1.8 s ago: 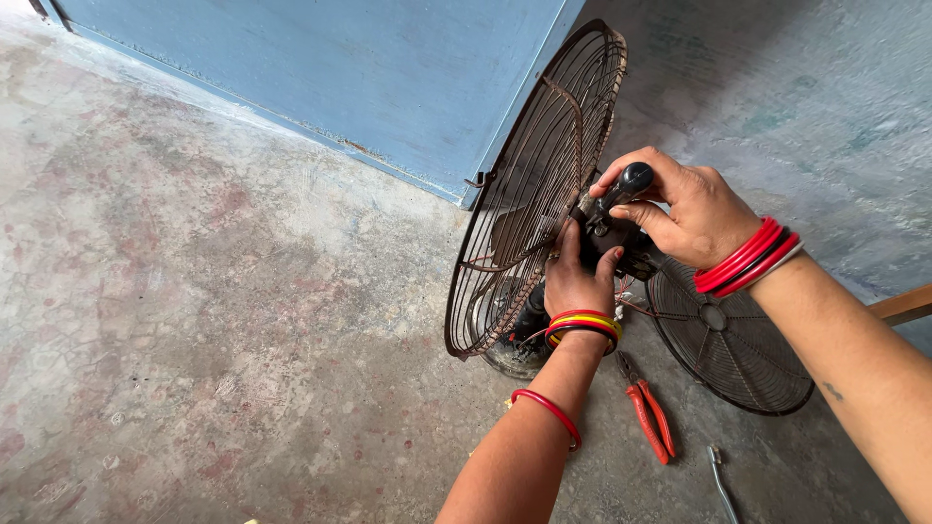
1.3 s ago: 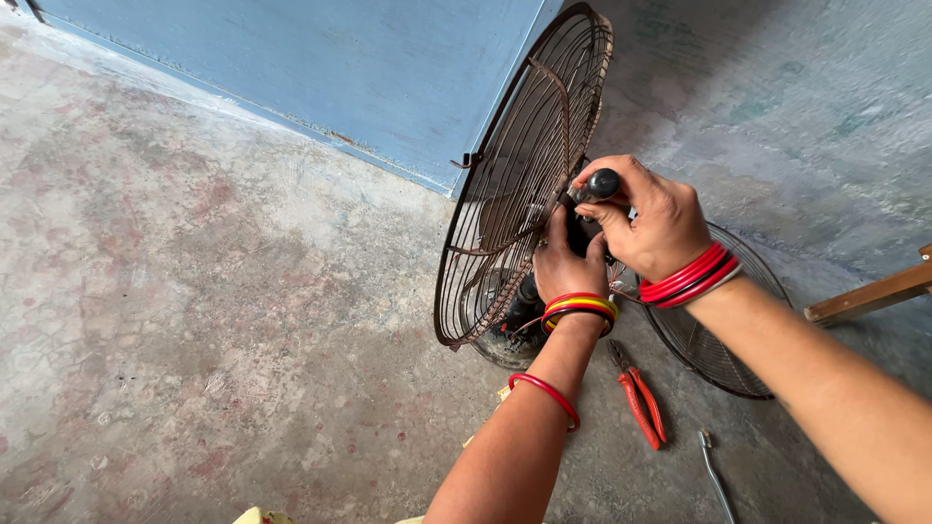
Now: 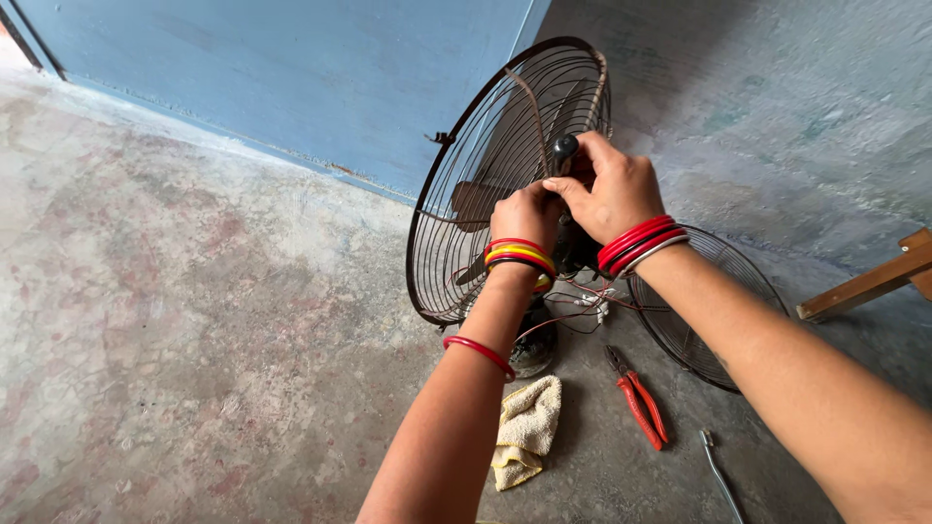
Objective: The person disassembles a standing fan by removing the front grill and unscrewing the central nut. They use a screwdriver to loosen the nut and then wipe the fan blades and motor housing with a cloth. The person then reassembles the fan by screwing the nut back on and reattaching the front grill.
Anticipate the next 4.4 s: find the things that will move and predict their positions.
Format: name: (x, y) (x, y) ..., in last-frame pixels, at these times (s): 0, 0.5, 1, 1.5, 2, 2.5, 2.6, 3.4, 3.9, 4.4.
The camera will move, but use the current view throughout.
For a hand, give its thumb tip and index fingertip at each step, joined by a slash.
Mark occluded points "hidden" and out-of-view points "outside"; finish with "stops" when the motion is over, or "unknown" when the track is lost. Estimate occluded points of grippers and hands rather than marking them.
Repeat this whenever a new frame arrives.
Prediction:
black-handled screwdriver: (564, 157) (652, 175) (669, 191) (690, 183) (690, 205) (690, 211) (696, 210) (670, 252) (620, 308) (597, 349)
black metal fan with rear wire guard: (532, 221) (538, 212) (538, 218) (540, 219) (556, 222) (540, 213) (541, 214) (508, 215) stops
left hand: (560, 197)/(554, 188) (514, 175)/(530, 116) (504, 186)/(479, 102) (503, 186)/(479, 103) (552, 192)/(556, 153) (580, 247)/(573, 187) (581, 246)/(570, 189) (532, 293)/(527, 284) (551, 336)/(544, 328) (558, 379)/(548, 373)
right hand: (551, 179)/(568, 152) (647, 179)/(667, 155) (650, 197)/(670, 175) (669, 189)/(687, 169) (685, 190)/(694, 170) (676, 203)/(686, 191) (683, 205)/(696, 190) (684, 245)/(690, 235) (628, 299)/(632, 294) (612, 338)/(623, 330)

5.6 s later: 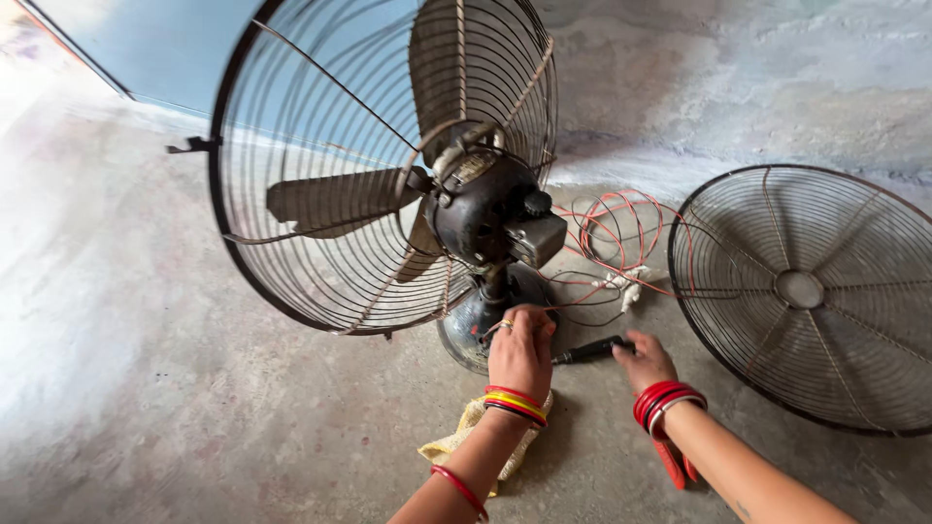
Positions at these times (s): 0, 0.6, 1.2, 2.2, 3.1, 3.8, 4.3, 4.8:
black-handled screwdriver: (574, 355) (556, 319) stops
black metal fan with rear wire guard: (463, 182) (466, 188) (472, 197) (444, 225) (429, 234) (431, 235) (438, 231) (437, 229)
left hand: (545, 326)/(539, 320) (429, 260)/(431, 257) (399, 241)/(403, 241) (421, 197)/(417, 194) (412, 213)/(409, 212) (418, 215)/(415, 214) (423, 208)/(419, 208) (422, 208)/(419, 207)
right hand: (614, 344)/(629, 329) (523, 240)/(536, 215) (446, 327)/(481, 281) (468, 296)/(476, 242) (465, 291)/(460, 241) (472, 291)/(459, 246) (478, 264)/(459, 232) (481, 264)/(471, 236)

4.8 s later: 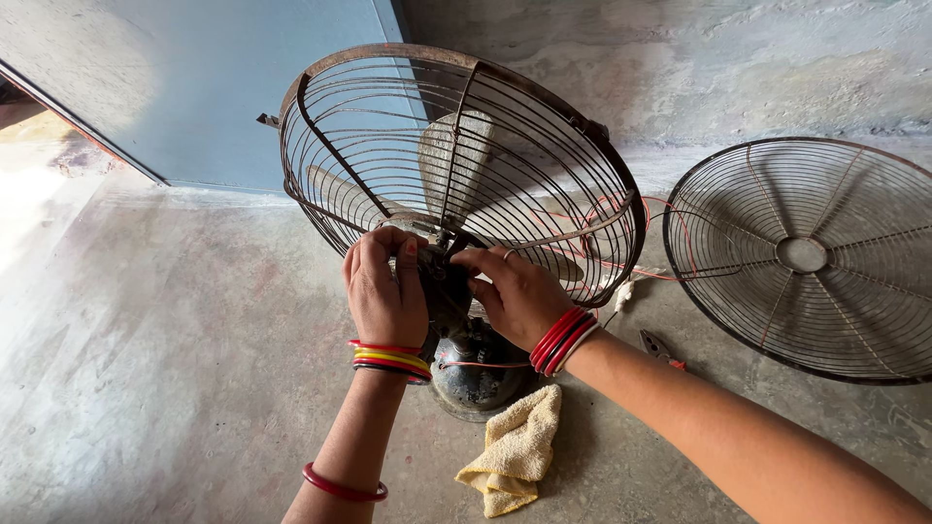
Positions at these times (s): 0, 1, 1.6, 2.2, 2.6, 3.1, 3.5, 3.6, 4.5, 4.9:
black-handled screwdriver: (563, 317) (563, 317) (563, 317) (563, 317) (563, 317) (575, 342) (591, 370) (594, 365) (542, 217) (542, 206)
black metal fan with rear wire guard: (434, 256) (439, 259) (436, 256) (436, 256) (436, 256) (436, 256) (436, 256) (436, 256) (455, 252) (455, 254)
left hand: (408, 243)/(406, 242) (426, 239)/(425, 236) (557, 365)/(555, 359) (560, 382)/(560, 375) (569, 369)/(551, 371) (570, 374)/(567, 383) (561, 382)/(571, 395) (556, 372)/(563, 382) (498, 286)/(392, 215) (490, 286)/(401, 215)
right hand: (472, 282)/(458, 259) (504, 300)/(485, 278) (564, 346)/(557, 341) (616, 368)/(604, 358) (615, 371)/(604, 360) (602, 362)/(587, 351) (595, 383)/(589, 358) (594, 375)/(586, 352) (515, 239)/(503, 234) (514, 229)/(502, 224)

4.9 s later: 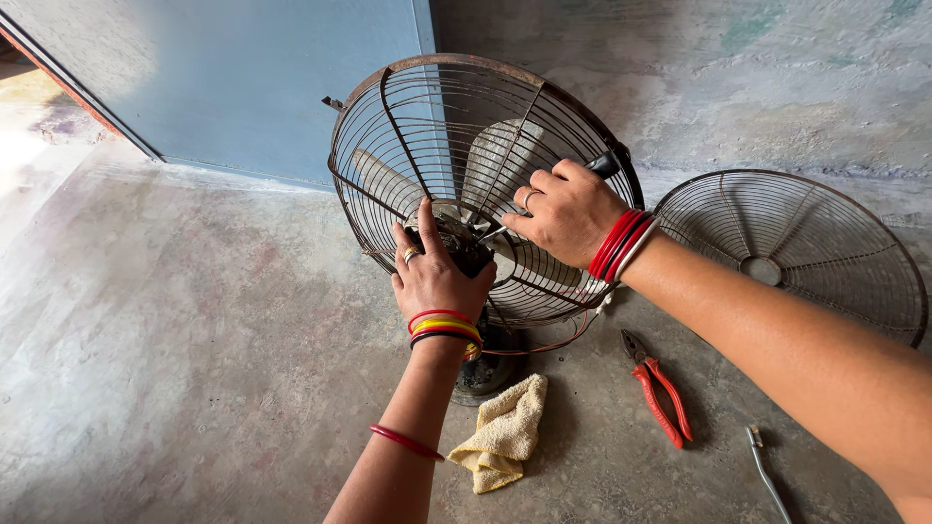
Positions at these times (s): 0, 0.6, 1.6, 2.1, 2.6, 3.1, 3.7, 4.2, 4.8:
black-handled screwdriver: (550, 198) (549, 202) (550, 203) (555, 228) (591, 396) (625, 415) (630, 385) (590, 223) (575, 223)
left hand: (492, 268)/(420, 197) (493, 267)/(421, 199) (492, 265)/(423, 198) (490, 262)/(423, 198) (503, 279)/(471, 221) (580, 391)/(581, 340) (582, 350)/(583, 304) (513, 276)/(438, 208) (506, 275)/(439, 209)
right hand: (522, 218)/(510, 212) (519, 223)/(510, 218) (523, 222)/(508, 219) (488, 249)/(504, 249) (520, 279)/(518, 273) (592, 387)/(606, 379) (588, 368)/(585, 360) (541, 230)/(536, 231) (526, 244)/(532, 234)

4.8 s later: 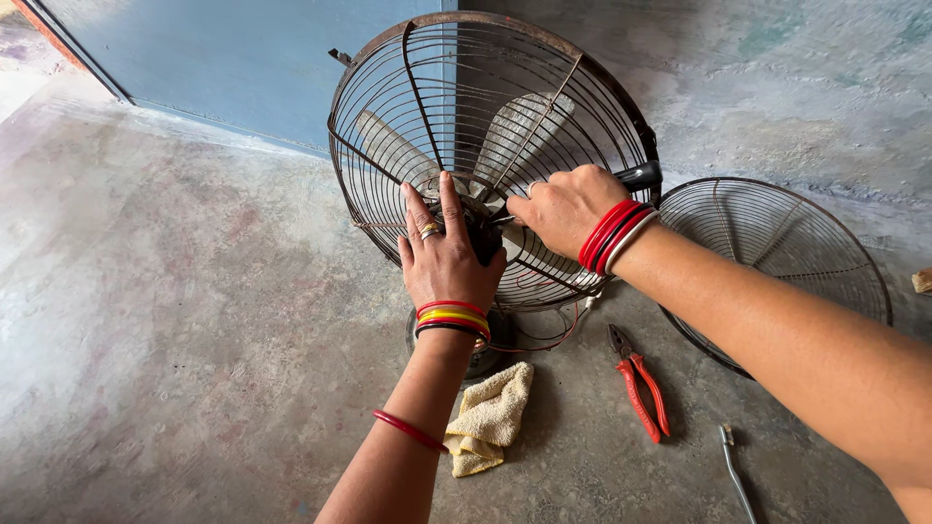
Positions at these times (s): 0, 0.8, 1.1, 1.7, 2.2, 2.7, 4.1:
black-handled screwdriver: (585, 195) (567, 184) (567, 187) (559, 174) (563, 174) (553, 221) (560, 225)
left hand: (501, 247)/(440, 169) (482, 237)/(440, 177) (483, 242)/(441, 176) (479, 238)/(440, 175) (479, 246)/(438, 175) stops
right hand: (525, 216)/(531, 206) (515, 208)/(522, 207) (517, 206)/(517, 207) (507, 208)/(514, 206) (512, 205)/(515, 205) (519, 225)/(507, 225) (502, 219)/(501, 216)

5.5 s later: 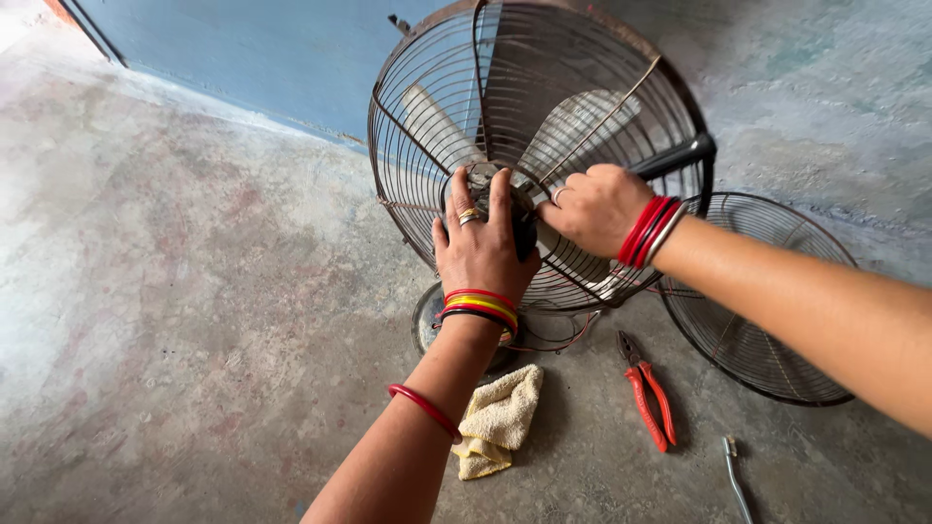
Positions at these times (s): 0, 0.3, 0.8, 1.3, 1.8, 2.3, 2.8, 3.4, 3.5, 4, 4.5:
black-handled screwdriver: (629, 176) (632, 270) (645, 249) (617, 224) (620, 222) (618, 225) (616, 217) (627, 192) (625, 189) (618, 228) (617, 229)
right hand: (551, 210)/(566, 215) (560, 275)/(583, 271) (594, 247)/(591, 237) (576, 223)/(581, 222) (579, 224)/(572, 214) (581, 231)/(556, 220) (578, 225)/(554, 216) (593, 211)/(550, 217) (592, 213)/(552, 217) (579, 233)/(554, 226) (580, 231)/(557, 220)

